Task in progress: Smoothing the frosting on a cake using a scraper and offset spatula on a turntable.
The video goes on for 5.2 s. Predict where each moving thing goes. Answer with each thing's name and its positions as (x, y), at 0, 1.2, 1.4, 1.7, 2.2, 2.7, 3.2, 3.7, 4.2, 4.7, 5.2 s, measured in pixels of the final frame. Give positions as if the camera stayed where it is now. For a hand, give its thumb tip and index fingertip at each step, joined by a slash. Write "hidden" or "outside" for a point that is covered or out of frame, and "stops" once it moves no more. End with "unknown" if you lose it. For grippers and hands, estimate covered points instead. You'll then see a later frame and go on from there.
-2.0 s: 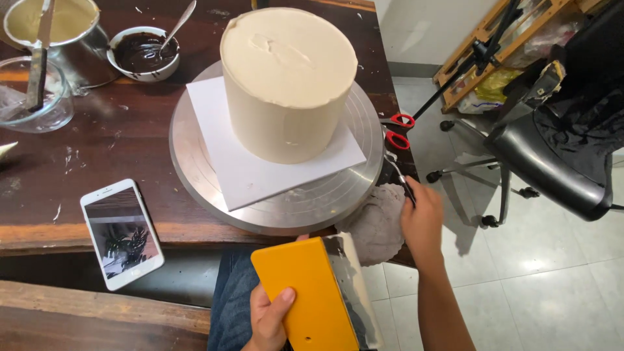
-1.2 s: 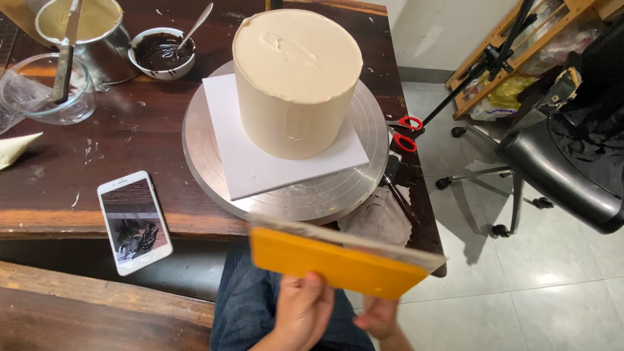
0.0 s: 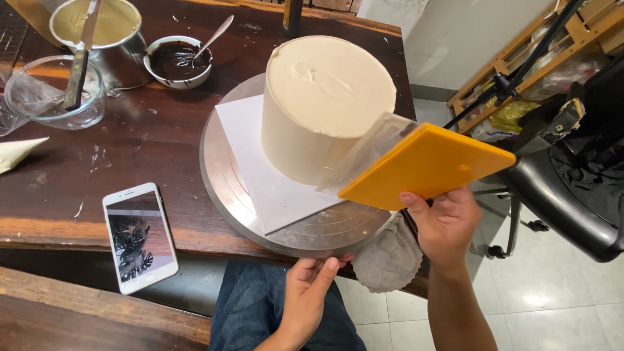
yellow cake scraper: (417, 164) (411, 158) (412, 159) (419, 161) (427, 164) (429, 162) (424, 159) (429, 158) stops
left hand: (333, 264)/(340, 251) (224, 246)/(240, 234) (243, 258)/(266, 249) (204, 255)/(223, 218) (200, 256)/(206, 199) (187, 247)/(205, 205) (171, 252)/(194, 202) (182, 256)/(199, 204) (180, 246)/(203, 206) (165, 242)/(190, 194) (162, 246)/(176, 191)
right hand: (406, 199)/(425, 180) (404, 189)/(422, 166) (404, 190)/(422, 167) (410, 191)/(429, 170) (416, 193)/(437, 172) (418, 193)/(438, 170) (415, 188)/(435, 167) (418, 187)/(439, 165) (421, 187)/(441, 166) (424, 191)/(443, 170) (420, 189)/(439, 167)

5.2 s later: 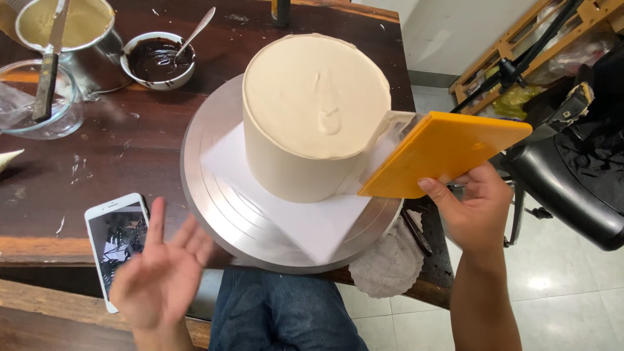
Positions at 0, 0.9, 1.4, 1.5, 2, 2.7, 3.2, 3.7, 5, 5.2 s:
yellow cake scraper: (436, 153) (434, 148) (440, 151) (439, 151) (434, 148) (435, 148) (430, 153) (430, 152) (539, 184) (560, 247)
round metal turntable: (293, 176) (292, 176) (291, 174) (290, 173) (290, 174) (292, 175) (291, 176) (291, 177) (290, 164) (290, 164)
cream-frosted cake on white board: (313, 119) (316, 114) (316, 117) (313, 118) (307, 118) (314, 115) (314, 121) (308, 122) (300, 110) (300, 110)
left hand: (153, 258)/(166, 198) (151, 248)/(167, 200) (159, 245)/(172, 200) (193, 249)/(211, 211) (198, 249)/(227, 209) (153, 241)/(170, 201) (171, 242)/(188, 203) (195, 248)/(223, 216) (150, 264)/(161, 212) (189, 297)/(179, 256)
right hand: (423, 184)/(443, 160) (424, 179)/(444, 153) (429, 183)/(447, 161) (429, 184)/(447, 161) (424, 179)/(443, 155) (426, 178)/(446, 151) (423, 181)/(441, 151) (422, 181)/(440, 150) (524, 227)/(549, 212) (528, 264)/(558, 255)

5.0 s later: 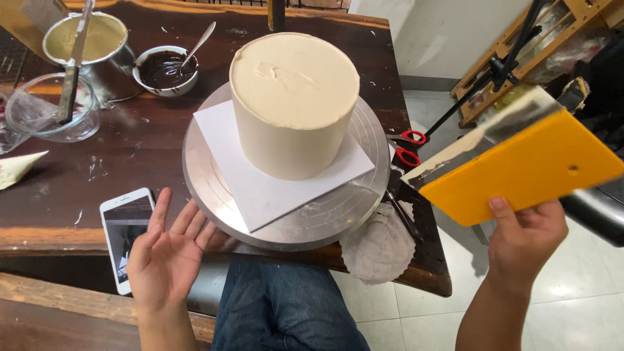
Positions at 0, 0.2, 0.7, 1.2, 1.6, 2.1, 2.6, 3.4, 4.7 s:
yellow cake scraper: (512, 159) (531, 213) (220, 323) outside (30, 174) (69, 120) outside stops
long serrated knife: (74, 62) (74, 62) (74, 62) (74, 62) (74, 62) (73, 42) (101, 96) (446, 224) (406, 301)
grey wiping cloth: (378, 246) (378, 246) (378, 246) (378, 246) (378, 246) (378, 246) (378, 246) (392, 217) (386, 213)
left hand: (159, 229)/(169, 187) (192, 258)/(184, 226) (262, 328)/(241, 297) outside outside/(9, 179) (41, 117)/(42, 126) (9, 153)/outside (382, 223)/(380, 221) (381, 204)/(370, 198)
right hand: (501, 200)/(523, 185) (505, 232)/(530, 220) (263, 336)/(249, 330) (100, 151)/(96, 124) (91, 82)/(125, 74) (100, 100)/(123, 69) (171, 241)/(153, 194) (431, 279)/(429, 263) outside

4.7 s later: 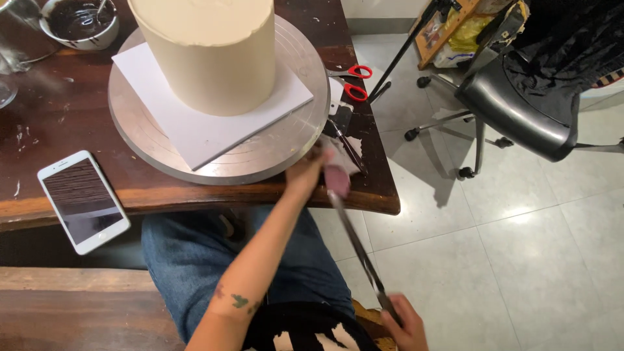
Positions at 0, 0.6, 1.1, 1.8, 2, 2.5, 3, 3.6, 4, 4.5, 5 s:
round metal turntable: (218, 98) (218, 98) (218, 98) (218, 98) (218, 98) (218, 98) (214, 92) (203, 90) (194, 88) (186, 89) (180, 89)
cream-frosted cake on white board: (210, 54) (210, 54) (210, 54) (210, 54) (210, 54) (210, 54) (207, 48) (192, 46) (180, 39) (171, 40) (165, 43)
long serrated knife: (359, 249) (502, 37) outside outside outside outside outside outside outside outside outside
grey wiping cloth: (336, 168) (331, 181) stops
left hand: (330, 159)/(321, 154) (325, 173)/(318, 166) (248, 190)/(243, 182) (235, 190)/(238, 176) (238, 185)/(243, 173) (231, 186)/(238, 176) (225, 186)/(231, 176) (192, 177)/(197, 165) (153, 159)/(149, 153) (130, 149)/(126, 147) (113, 141)/(129, 141)
right hand: (384, 314)/(382, 302) (581, 150)/(579, 105) outside outside outside outside outside outside outside outside outside

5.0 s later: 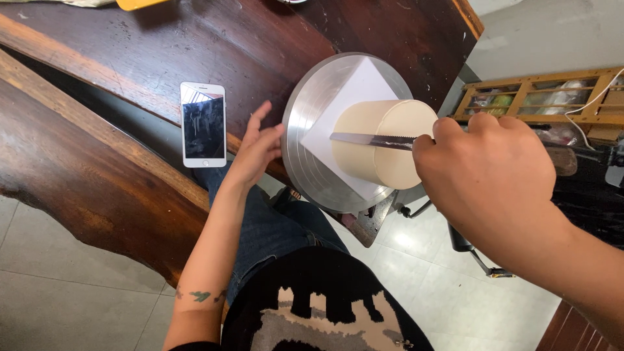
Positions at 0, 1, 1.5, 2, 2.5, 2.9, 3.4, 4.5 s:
long serrated knife: (384, 141) (377, 147) (375, 149) (374, 150) (378, 149) (380, 149) (380, 151) (370, 159)
left hand: (278, 127)/(269, 105) (276, 125)/(281, 120) (272, 123)/(283, 117) (268, 115)/(282, 120) (266, 116)/(283, 113) (272, 118)/(291, 123) (271, 119)/(290, 124) (270, 113)/(287, 119)
right hand: (454, 153)/(453, 161) (447, 160)/(447, 172) (442, 163)/(447, 176) (441, 163)/(444, 176) (446, 162)/(449, 177) (447, 164)/(449, 176) (447, 165)/(448, 179) (443, 178)/(444, 198)

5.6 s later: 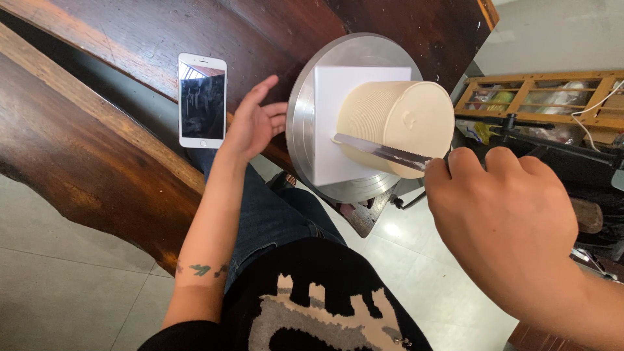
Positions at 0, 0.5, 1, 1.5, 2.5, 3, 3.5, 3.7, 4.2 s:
long serrated knife: (392, 154) (392, 153) (391, 153) (389, 153) (447, 165) (445, 140) (416, 136) (415, 130) (398, 129)
left hand: (262, 90)/(279, 79) (257, 85)/(273, 77) (272, 97)/(284, 93) (270, 92)/(283, 98) (266, 92)/(282, 87) (268, 93)/(283, 89) stops
right hand: (468, 179)/(466, 196) (465, 177)/(463, 190) (463, 178)/(462, 187) (463, 177)/(460, 184) (537, 216)/(532, 190) (533, 177)/(526, 155) (504, 175)/(488, 144) (506, 170)/(486, 136) (486, 150)/(470, 136)

